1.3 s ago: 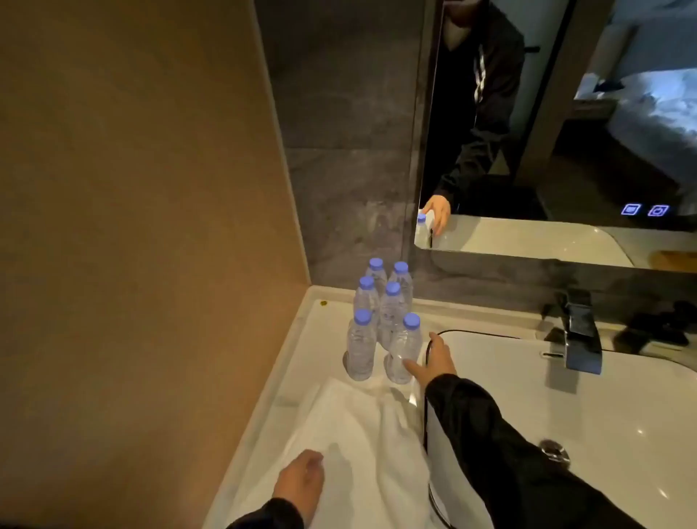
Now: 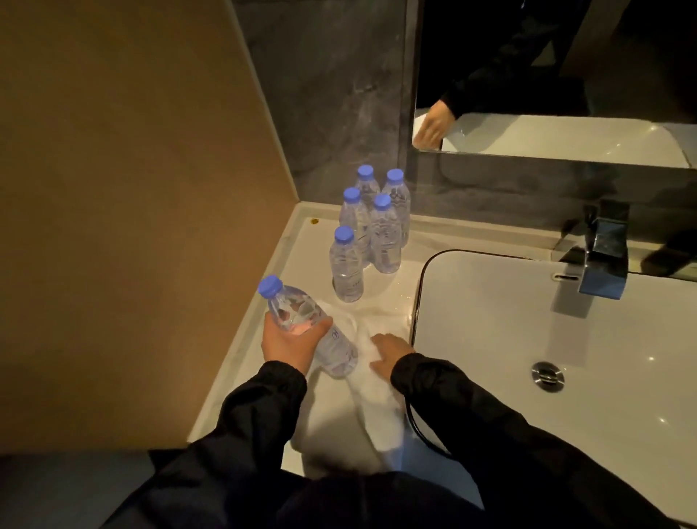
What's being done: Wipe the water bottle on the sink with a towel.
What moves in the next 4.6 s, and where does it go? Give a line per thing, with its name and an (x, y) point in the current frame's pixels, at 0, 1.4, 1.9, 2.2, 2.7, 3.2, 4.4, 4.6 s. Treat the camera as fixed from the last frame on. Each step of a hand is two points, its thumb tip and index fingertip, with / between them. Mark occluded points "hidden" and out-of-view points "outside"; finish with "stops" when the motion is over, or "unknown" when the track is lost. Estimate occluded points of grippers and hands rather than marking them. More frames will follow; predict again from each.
clear water bottle with blue cap: (310, 327) (284, 359) (286, 359) (284, 352) (292, 346) (272, 270) (284, 256) (284, 256)
clear water bottle with blue cap: (346, 266) (346, 266) (346, 266) (346, 266) (346, 266) (346, 266) (343, 265) (317, 277)
white towel: (351, 398) (341, 399) (337, 398) (341, 396) (342, 393) (335, 386) (362, 384) (348, 388)
left hand: (332, 320)/(302, 304) (287, 349)/(277, 354) (296, 348)/(274, 343) (292, 341)/(275, 344) (294, 334)/(284, 335) (291, 267)/(263, 257) (362, 259)/(334, 249) (332, 271)/(303, 260)
right hand: (370, 360)/(373, 336) (362, 344)/(358, 332) (358, 346)/(350, 331) (364, 341)/(360, 329) (355, 333)/(355, 336) (376, 342)/(373, 335) (379, 344)/(385, 336) (377, 341)/(381, 338)

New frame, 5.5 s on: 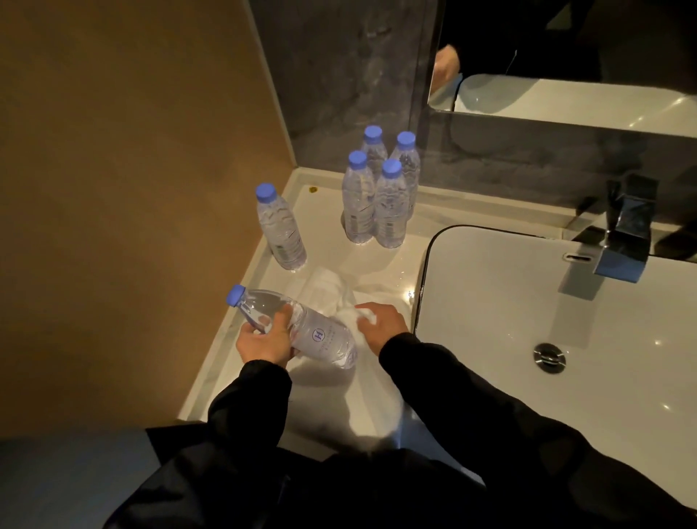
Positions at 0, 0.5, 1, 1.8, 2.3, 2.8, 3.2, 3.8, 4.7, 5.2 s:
clear water bottle with blue cap: (296, 326) (319, 319) (299, 321) (278, 317) (263, 261) (262, 255) stops
clear water bottle with blue cap: (358, 199) (358, 199) (358, 199) (358, 199) (358, 199) (358, 199) (358, 199) (360, 198) (294, 321) (301, 332)
white towel: (345, 371) (351, 387) (348, 374) (345, 364) (332, 362) (332, 360) (345, 361) (352, 363) (346, 368) (345, 374)
left hand: (291, 307)/(276, 312) (339, 319)/(313, 295) (308, 301)/(285, 300) (277, 301)/(260, 304) (287, 256)/(251, 241) (281, 251)/(243, 239) (327, 248)/(317, 236) (374, 199)/(349, 181) (277, 308)/(274, 310) (301, 313)/(286, 309)
right hand: (360, 319)/(350, 314) (346, 287)/(330, 279) (367, 331)/(387, 319) (362, 317)/(355, 313) (371, 318)/(373, 314) (369, 322)/(372, 313) (371, 322)/(372, 312) (374, 320)/(375, 311) (384, 316)/(386, 309) (354, 322)/(347, 314)

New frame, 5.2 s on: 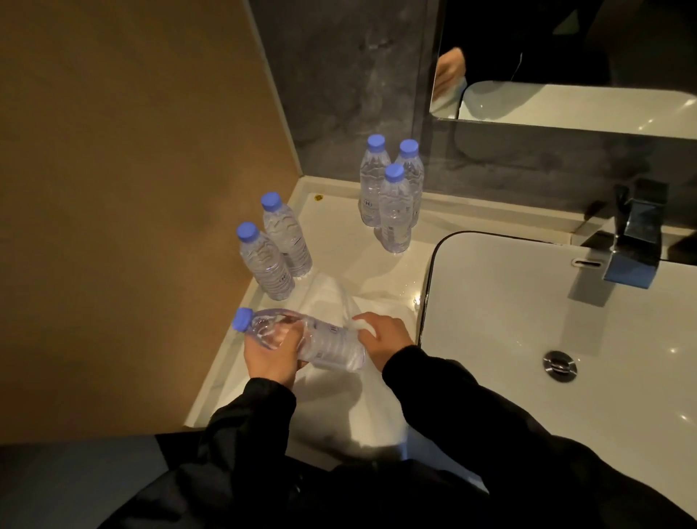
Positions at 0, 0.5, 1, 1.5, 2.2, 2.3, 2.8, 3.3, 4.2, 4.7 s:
clear water bottle with blue cap: (304, 339) (306, 341) (301, 340) (279, 344) (278, 323) (286, 328) (236, 298) (248, 292) (252, 280) (251, 278)
white towel: (348, 382) (348, 392) (347, 382) (348, 373) (344, 374) (344, 378) (336, 378) (337, 380) (341, 371) (365, 368)
left hand: (304, 321)/(289, 317) (318, 334)/(309, 317) (273, 322)/(281, 318) (276, 332)/(259, 321) (273, 310)/(259, 306) (277, 314)/(266, 308) (256, 286)/(217, 277) (262, 284)/(235, 272) (274, 265)/(216, 254) (399, 213)/(373, 183)
right hand: (357, 330)/(351, 322) (327, 327)/(321, 318) (372, 326)/(367, 334) (389, 313)/(392, 297) (348, 317)/(333, 315) (347, 314)/(334, 311) (357, 318)/(355, 309) (356, 323)/(368, 303) (359, 312)/(363, 303) (376, 322)/(378, 319)

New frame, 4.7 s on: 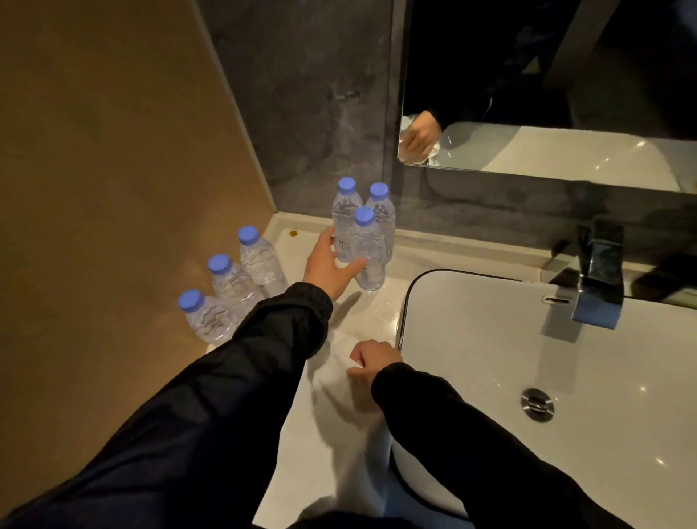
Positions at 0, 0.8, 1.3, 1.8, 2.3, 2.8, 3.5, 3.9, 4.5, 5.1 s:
clear water bottle with blue cap: (367, 250) (321, 271) (223, 425) (256, 424) (264, 426) (253, 437) (235, 427) (192, 378) (187, 382) (187, 382)
white towel: (338, 420) (329, 418) (315, 440) (321, 439) (321, 445) (322, 454) (324, 440) (317, 430) (319, 427) (337, 417)
left hand: (369, 259)/(342, 227) (329, 257)/(302, 243) (209, 403)/(193, 398) (222, 420)/(227, 425) (231, 435)/(232, 426) (235, 417)/(232, 414) (224, 394)/(205, 397) (201, 343)/(172, 343) (213, 347)/(126, 352) (357, 234)/(337, 190)
right hand: (350, 368)/(352, 364) (357, 374)/(366, 359) (354, 367)/(358, 356) (335, 370)/(342, 361) (339, 368)/(330, 367) (315, 384)/(305, 372) (345, 368)/(336, 364) (352, 364)/(345, 359) (351, 364)/(355, 361) (361, 364)/(362, 357)

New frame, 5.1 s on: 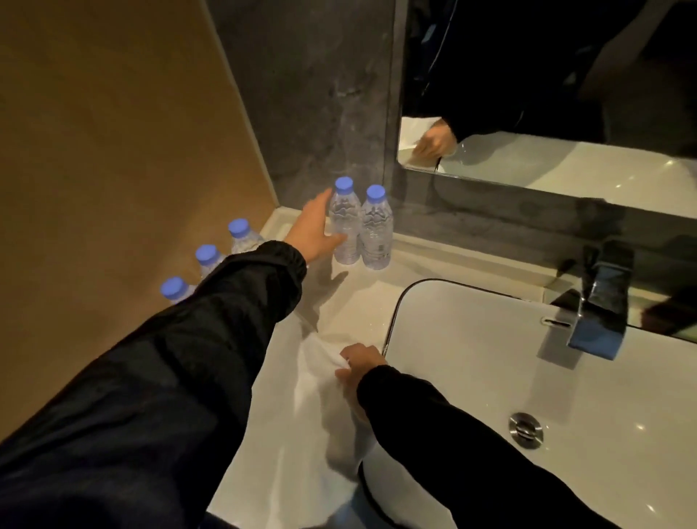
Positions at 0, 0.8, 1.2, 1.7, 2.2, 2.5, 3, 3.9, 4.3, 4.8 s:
clear water bottle with blue cap: (345, 222) (329, 236) (238, 288) (239, 410) (234, 423) (243, 400) (246, 405) (246, 410) (257, 421) (269, 441)
white towel: (310, 420) (312, 416) (291, 426) (299, 442) (291, 452) (298, 443) (298, 441) (282, 466) (298, 465) (300, 459)
left hand: (348, 235)/(332, 189) (340, 225)/(322, 216) (217, 265)/(203, 258) (197, 401)/(193, 406) (187, 429)/(191, 437) (186, 423)/(193, 423) (197, 413)/(199, 398) (261, 388)/(244, 367) (252, 401)/(234, 383) (270, 451)/(278, 435)
right hand: (340, 369)/(344, 361) (340, 367)/(343, 367) (326, 369)/(336, 359) (320, 382)/(309, 376) (310, 391)/(298, 372) (319, 377)/(313, 370) (332, 372)/(320, 362) (286, 399)/(259, 381) (304, 400)/(279, 389) (303, 393)/(283, 392)

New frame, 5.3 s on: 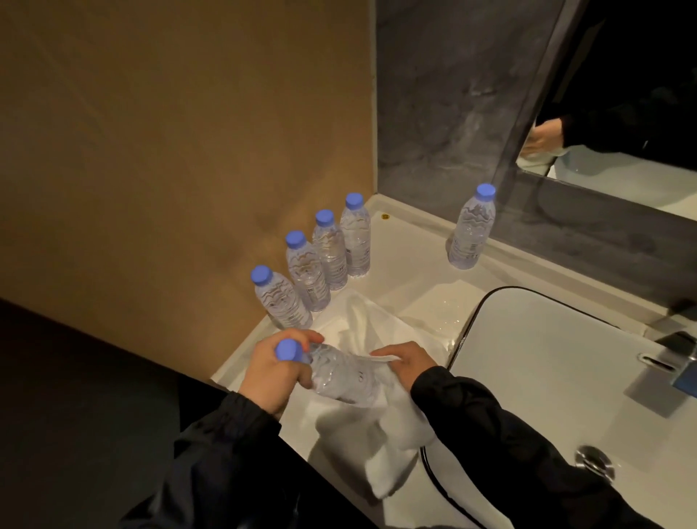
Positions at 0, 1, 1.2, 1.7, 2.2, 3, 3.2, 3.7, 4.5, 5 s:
clear water bottle with blue cap: (330, 372) (260, 327) (256, 320) stops
clear water bottle with blue cap: (473, 228) (473, 228) (473, 228) (473, 228) (475, 227) (337, 353) (335, 358) (323, 344) (324, 356) (253, 372)
white towel: (370, 406) (358, 395) (363, 392) (379, 397) (383, 386) (367, 412) (363, 421) (367, 394) (365, 395) (353, 386)
left hand: (304, 385)/(309, 357) (264, 317)/(249, 292) (276, 315)/(248, 286) (474, 247)/(450, 216) (490, 213)/(479, 202) (343, 330)/(336, 324) (350, 326)/(329, 315) (290, 332)/(298, 327) (293, 340)/(297, 337) (253, 353)/(239, 343)
right hand: (398, 364)/(374, 359) (408, 354)/(398, 335) (409, 353)/(406, 333) (412, 350)/(417, 340) (419, 351)/(417, 336) (369, 344)/(355, 333) (363, 342)/(346, 331) (395, 349)/(385, 342) (397, 345)/(383, 333) (412, 342)/(412, 320)

